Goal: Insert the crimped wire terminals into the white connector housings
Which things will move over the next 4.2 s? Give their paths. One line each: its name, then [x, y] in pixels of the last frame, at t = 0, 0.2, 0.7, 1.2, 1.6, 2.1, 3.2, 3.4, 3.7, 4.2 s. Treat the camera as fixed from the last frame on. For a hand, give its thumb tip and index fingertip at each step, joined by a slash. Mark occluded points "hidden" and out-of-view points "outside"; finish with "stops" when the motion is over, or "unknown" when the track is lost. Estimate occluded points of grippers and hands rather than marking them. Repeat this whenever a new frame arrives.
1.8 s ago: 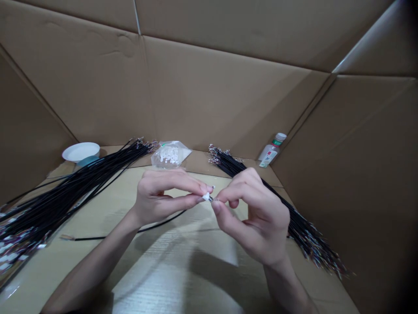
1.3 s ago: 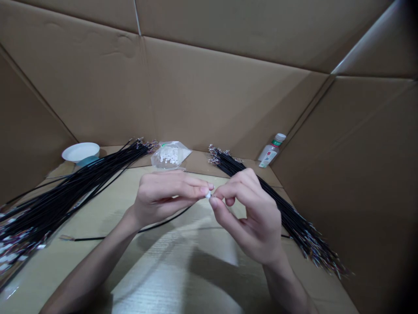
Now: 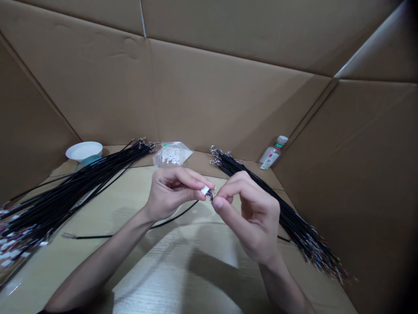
white connector housing: [205, 190] [208, 194] [212, 192] [213, 189] [211, 185] [213, 187] [212, 167] [214, 164] [215, 163] [207, 172]
black cable with crimped wires: [212, 199] [213, 201] [227, 218] [231, 220] [228, 214] [224, 218] [229, 232] [231, 239] [233, 242] [228, 233]
left hand: [209, 196]/[201, 190] [214, 200]/[207, 195] [218, 196]/[211, 195] [217, 194]/[211, 193] [214, 190]/[209, 190] [213, 193]/[209, 192] [210, 178]/[199, 175] [210, 180]/[199, 173] [205, 176]/[198, 170] [198, 175]/[193, 166]
right hand: [216, 197]/[217, 208] [215, 201]/[219, 215] [218, 201]/[222, 214] [215, 193]/[222, 206] [215, 188]/[220, 201] [215, 188]/[219, 201] [210, 179]/[212, 182] [213, 178]/[214, 183] [213, 177]/[213, 182] [203, 187]/[208, 188]

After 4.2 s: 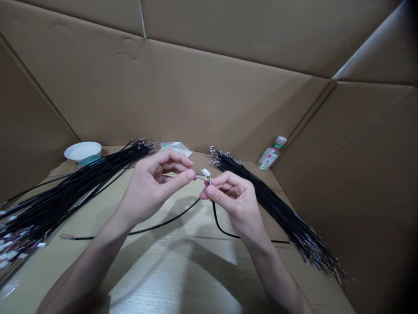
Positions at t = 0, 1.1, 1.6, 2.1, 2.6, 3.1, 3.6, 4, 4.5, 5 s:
white connector housing: [206, 173] hidden hidden [190, 180] [198, 187] [202, 190] [201, 189] [200, 188] [201, 189] [203, 183]
black cable with crimped wires: [227, 234] [263, 245] [264, 247] [219, 228] [222, 217] [281, 240] [280, 242] [220, 225] [277, 240] [273, 234]
left hand: [197, 175]/[192, 167] [198, 180]/[183, 164] [197, 180]/[199, 182] [191, 174]/[192, 179] [200, 191]/[204, 195] [202, 194]/[207, 199] [204, 192]/[207, 189] [199, 191]/[203, 187] [200, 191]/[205, 184] [204, 186]/[202, 180]
right hand: [202, 188]/[207, 188] [194, 188]/[194, 196] [194, 189]/[194, 198] [200, 186]/[201, 193] [204, 193]/[205, 201] [208, 197]/[205, 205] [207, 197]/[206, 204] [210, 194]/[209, 201] stops

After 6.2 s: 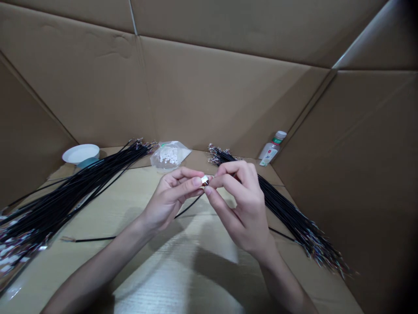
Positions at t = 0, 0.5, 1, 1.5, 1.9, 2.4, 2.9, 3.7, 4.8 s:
white connector housing: [204, 179] [207, 180] [204, 177] [207, 181] [207, 182] [196, 169] [203, 177] [203, 180] [251, 148]
black cable with crimped wires: [274, 230] [222, 215] [265, 227] [264, 231] [264, 230] [259, 226] [272, 238] [268, 241] [248, 254]
left hand: [204, 180]/[201, 176] [207, 183]/[205, 179] [205, 179]/[202, 177] [207, 182]/[203, 181] [207, 183]/[205, 183] [197, 171]/[191, 170] [202, 179]/[199, 178] [203, 183]/[200, 183] unknown
right hand: [210, 187]/[208, 192] [210, 184]/[210, 190] [212, 181]/[208, 184] [214, 181]/[209, 188] [215, 181]/[210, 187] [202, 185]/[202, 173] [213, 189]/[204, 184] [214, 191]/[205, 186] [252, 161]/[245, 164]

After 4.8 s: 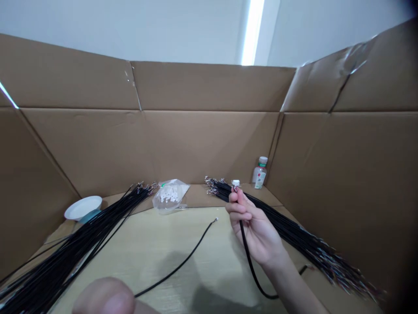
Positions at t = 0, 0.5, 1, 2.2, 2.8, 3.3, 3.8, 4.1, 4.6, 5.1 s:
white connector housing: [236, 182] [258, 179] [262, 172] [248, 181] [245, 183] [247, 183] [220, 196] [216, 195] [191, 222] [193, 219]
black cable with crimped wires: [255, 277] [270, 281] [280, 270] [259, 258] [259, 258] [259, 267] [246, 264] [244, 261] [232, 230] [230, 240]
black cable with white connector: [163, 279] [163, 279] [163, 279] [150, 284] [156, 250] [155, 280] stops
right hand: [239, 193]/[235, 195] [266, 193]/[258, 192] [277, 185]/[257, 183] [241, 186]/[230, 195] [243, 186]/[232, 199] [249, 183]/[229, 195] [220, 201]/[209, 205] [222, 201]/[225, 211] [203, 232]/[209, 239] [207, 232]/[209, 246]

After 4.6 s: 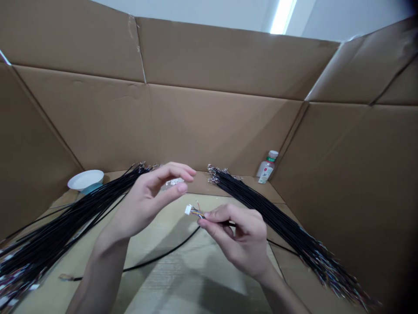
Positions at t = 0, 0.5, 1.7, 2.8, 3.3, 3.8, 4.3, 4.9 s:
white connector housing: [188, 209] [190, 206] [211, 190] [202, 192] [204, 191] [209, 195] [215, 202] [220, 205]
black cable with crimped wires: [231, 224] [228, 234] [229, 232] [237, 219] [272, 255] [281, 253] [285, 252] [299, 256]
left hand: [187, 185]/[192, 186] [185, 206]/[189, 206] [205, 204]/[201, 207] [200, 192]/[191, 178] [208, 194]/[208, 198] [213, 196]/[212, 200] [221, 202]/[218, 210] [223, 203]/[221, 216]
right hand: [199, 222]/[205, 229] [204, 222]/[204, 236] [213, 209]/[212, 227] [211, 207]/[216, 219] [215, 201]/[213, 200] [218, 197]/[215, 200] [219, 206]/[223, 211] [227, 209]/[228, 218]

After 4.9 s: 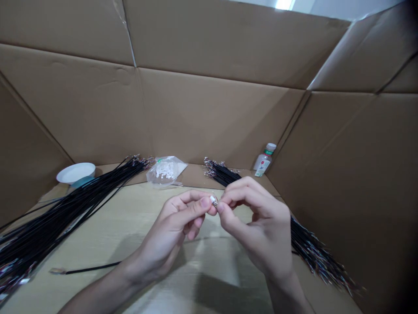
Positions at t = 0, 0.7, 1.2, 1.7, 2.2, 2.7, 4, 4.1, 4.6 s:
white connector housing: [212, 199] [215, 198] [212, 195] [193, 183] [197, 187] [203, 196] [210, 207] [209, 207] [208, 213]
black cable with crimped wires: [294, 253] [219, 203] [292, 252] [220, 218] [218, 213] [269, 254] [280, 254] stops
left hand: [216, 197]/[214, 210] [218, 198]/[216, 205] [212, 194]/[212, 201] [198, 181]/[188, 195] [197, 183]/[194, 204] [203, 192]/[202, 207] [205, 208]/[210, 208] [204, 207]/[210, 207] [200, 208]/[212, 213]
right hand: [220, 203]/[220, 213] [223, 203]/[223, 213] [220, 198]/[220, 207] [201, 202]/[206, 182] [206, 204]/[203, 193] [212, 208]/[203, 201] [226, 204]/[213, 208] [224, 207]/[211, 209] [225, 210]/[210, 216]

